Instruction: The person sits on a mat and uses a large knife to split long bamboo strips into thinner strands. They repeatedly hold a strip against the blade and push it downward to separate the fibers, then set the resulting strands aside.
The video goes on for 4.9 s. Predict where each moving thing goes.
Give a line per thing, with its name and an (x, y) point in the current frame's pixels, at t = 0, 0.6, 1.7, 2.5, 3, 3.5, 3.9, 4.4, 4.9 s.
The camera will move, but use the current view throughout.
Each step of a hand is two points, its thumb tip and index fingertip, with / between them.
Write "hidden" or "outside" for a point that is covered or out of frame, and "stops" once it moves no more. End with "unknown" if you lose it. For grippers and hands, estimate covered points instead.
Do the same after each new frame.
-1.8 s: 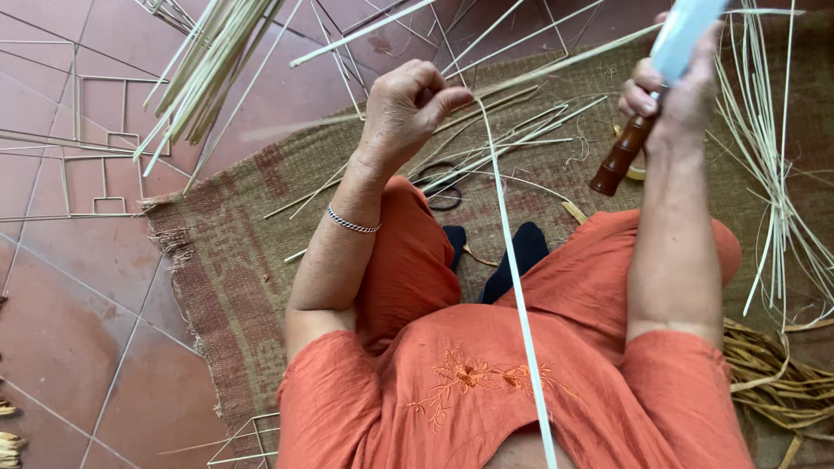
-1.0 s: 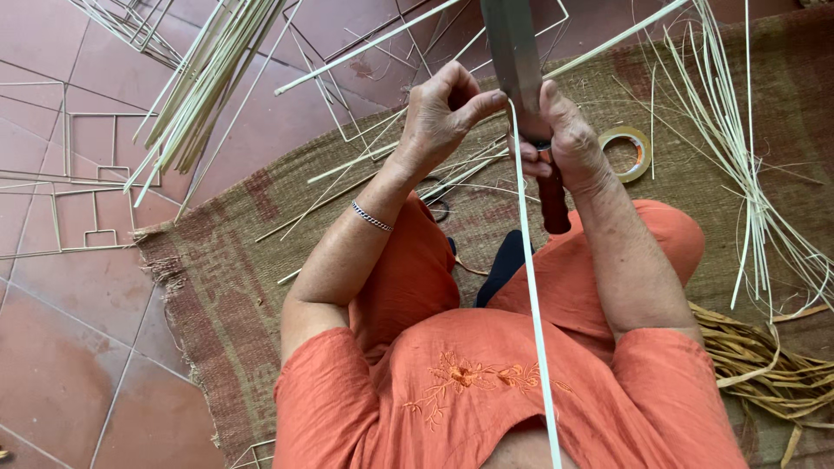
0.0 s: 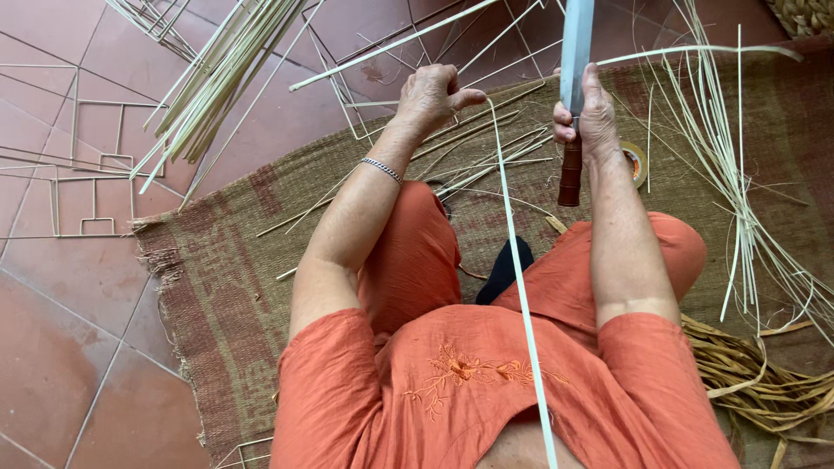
large knife with wooden handle: (573, 78) (562, 84) (518, 123) (479, 134) (440, 169) (450, 194) (693, 131) (656, 163) (643, 188)
long thin bamboo strip: (491, 104) (609, 73) (557, 41) hidden hidden (400, 121) hidden hidden hidden
bunch of thin bamboo strips: (485, 164) (485, 164) (485, 164) (485, 164) (485, 164) (485, 164) (485, 164) (485, 164) (426, 142)
left hand: (484, 99)/(453, 100) (480, 86)/(474, 95) (525, 71)/(522, 33) (486, 52)/(484, 68) unknown
right hand: (596, 64)/(558, 76) (594, 63)/(535, 73) (526, 82)/(507, 113) (471, 131)/(466, 134) (451, 178)/(457, 189) (469, 218)/(466, 218) (739, 87)/(703, 105) (685, 123)/(662, 138) (658, 137)/(638, 154)

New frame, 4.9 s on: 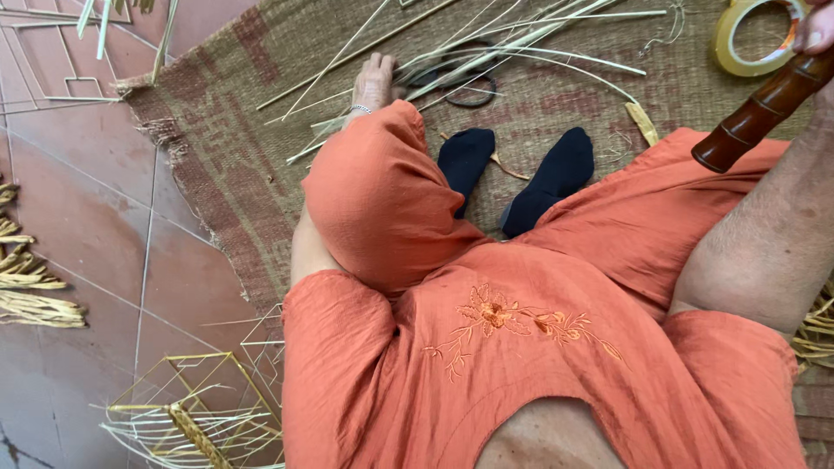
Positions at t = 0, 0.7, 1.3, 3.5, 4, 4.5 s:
large knife with wooden handle: (782, 89) (766, 92) (783, 89) hidden (787, 64) (739, 4)
bunch of thin bamboo strips: (450, 65) (432, 65) (448, 75) (170, 167) (100, 133) (100, 133)
narrow bamboo strip: hidden hidden hidden (423, 5) outside outside
left hand: (392, 108)/(396, 109) (402, 114)/(406, 116) (412, 115)/(415, 119) (261, 105)/(246, 83) (355, 27)/(349, 28) (396, 0)/outside
right hand: outside/(799, 30) (830, 0)/(778, 33) outside/(787, 27) unknown

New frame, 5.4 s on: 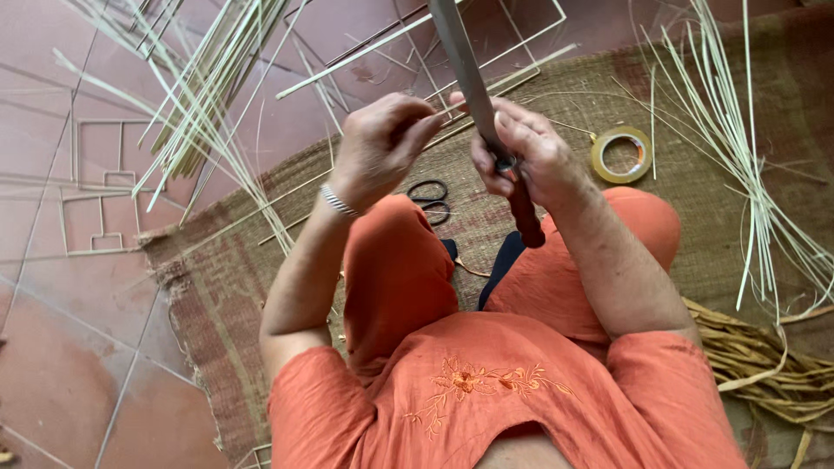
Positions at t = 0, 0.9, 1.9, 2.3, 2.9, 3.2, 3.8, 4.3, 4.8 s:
large knife with wooden handle: (485, 117) (480, 143) (479, 154) (483, 153) (477, 159) stops
narrow bamboo strip: (450, 109) (327, 187) (331, 195) (331, 197) (323, 201) (323, 203) (329, 204) (323, 205) (341, 208)
left hand: (431, 120)/(426, 118) (425, 153)/(419, 149) (425, 168)/(419, 166) (425, 172)/(420, 171) (429, 169)/(420, 167) (430, 169)/(423, 166) (431, 176)/(427, 171) stops
right hand: (504, 112)/(455, 100) (508, 143)/(445, 132) (514, 163)/(442, 158) (518, 166)/(445, 165) (505, 158)/(437, 160) (503, 160)/(435, 160) (509, 168)/(438, 163) (508, 167)/(436, 165) (506, 155)/(437, 164)

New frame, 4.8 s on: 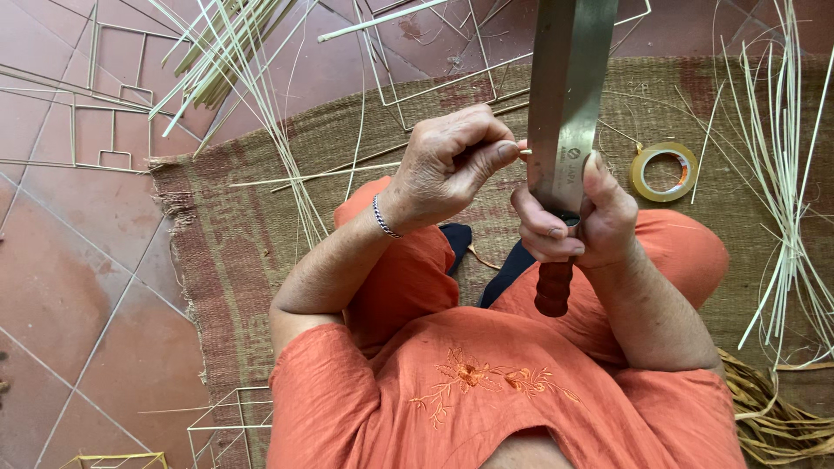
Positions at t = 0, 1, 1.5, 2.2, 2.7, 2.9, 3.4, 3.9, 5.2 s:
large knife with wooden handle: (563, 150) (575, 137) (567, 123) (541, 125) (534, 124) (559, 117) (523, 119) (576, 114) (701, 69)
narrow bamboo strip: (388, 165) (392, 172) (410, 154) (446, 149) (484, 136) (506, 120) (522, 125) (526, 102) outside
left hand: (518, 150)/(513, 147) (509, 138)/(492, 140) (508, 130)/(495, 134) (512, 129)/(497, 136) (513, 132)/(494, 139) (496, 124)/(481, 130) (505, 127)/(485, 133) (485, 111)/(466, 121) (520, 59)/(525, 54)
right hand: (601, 152)/(524, 144) (613, 133)/(514, 133) (610, 130)/(534, 121) (582, 134)/(516, 127) (569, 133)/(505, 135) (597, 123)/(525, 113) (562, 132)/(500, 122) (614, 111)/(533, 91) (753, 36)/(683, 62)

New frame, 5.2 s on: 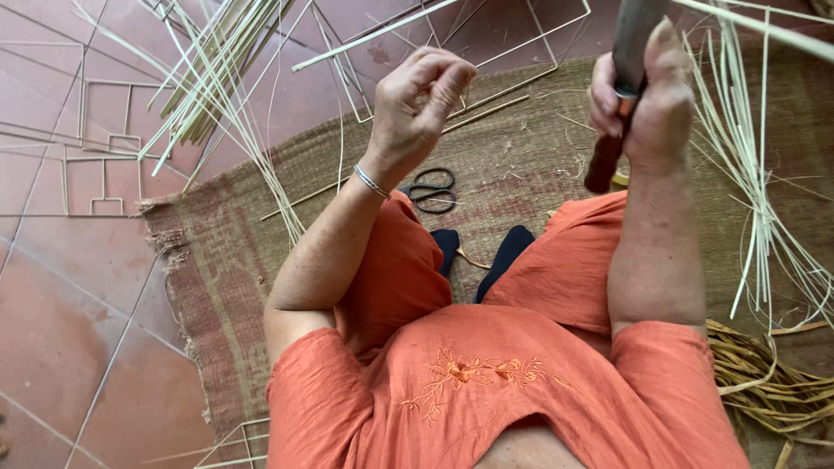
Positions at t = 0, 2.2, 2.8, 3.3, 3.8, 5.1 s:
large knife with wooden handle: (631, 65) hidden (643, 120) (686, 58) (699, 63) (532, 121)
narrow bamboo strip: (756, 26) hidden (619, 129) (755, 108) hidden hidden
wide pale bamboo strip: (375, 34) (375, 34) (385, 29) (390, 26) (467, 65) (280, 172)
left hand: (464, 75)/(470, 69) (264, 207)/(273, 205) (297, 147)/(286, 135) (385, 33)/(388, 27) (319, 141)/(317, 139) (445, 128)/(456, 116)

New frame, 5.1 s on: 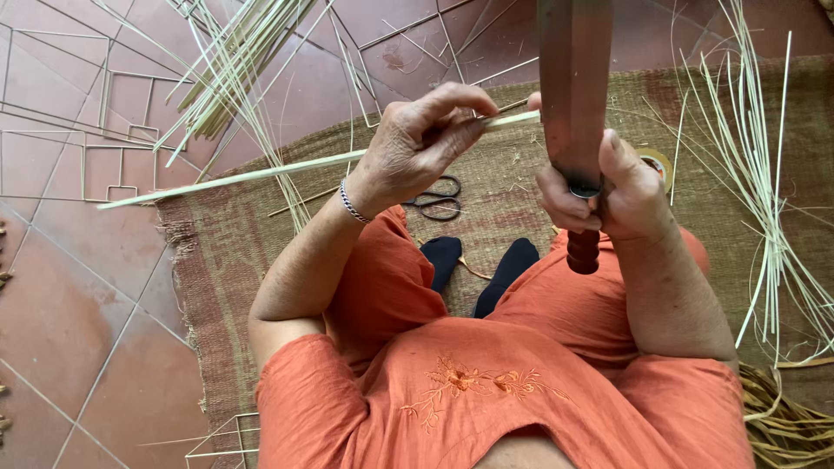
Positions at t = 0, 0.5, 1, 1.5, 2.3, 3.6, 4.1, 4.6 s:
large knife with wooden handle: (573, 124) (567, 140) (567, 148) (565, 158) (574, 121) (643, 108) (832, 114) (802, 180)
wide pale bamboo strip: (326, 160) (343, 145) (359, 149) (365, 157) (363, 167) (487, 147) (642, 102) hidden
left hand: (479, 128)/(491, 117) (481, 164)/(490, 151) (480, 175)/(485, 163) (484, 182)/(488, 176) (501, 168)/(492, 163) (480, 156)/(479, 154) (589, 122)/(593, 111) unknown
right hand: (615, 132)/(531, 105) (607, 169)/(526, 149) (605, 184)/(514, 152) (602, 197)/(517, 168) (544, 186)/(533, 136) (608, 141)/(588, 106) (787, 89)/(782, 57) outside/(769, 19)

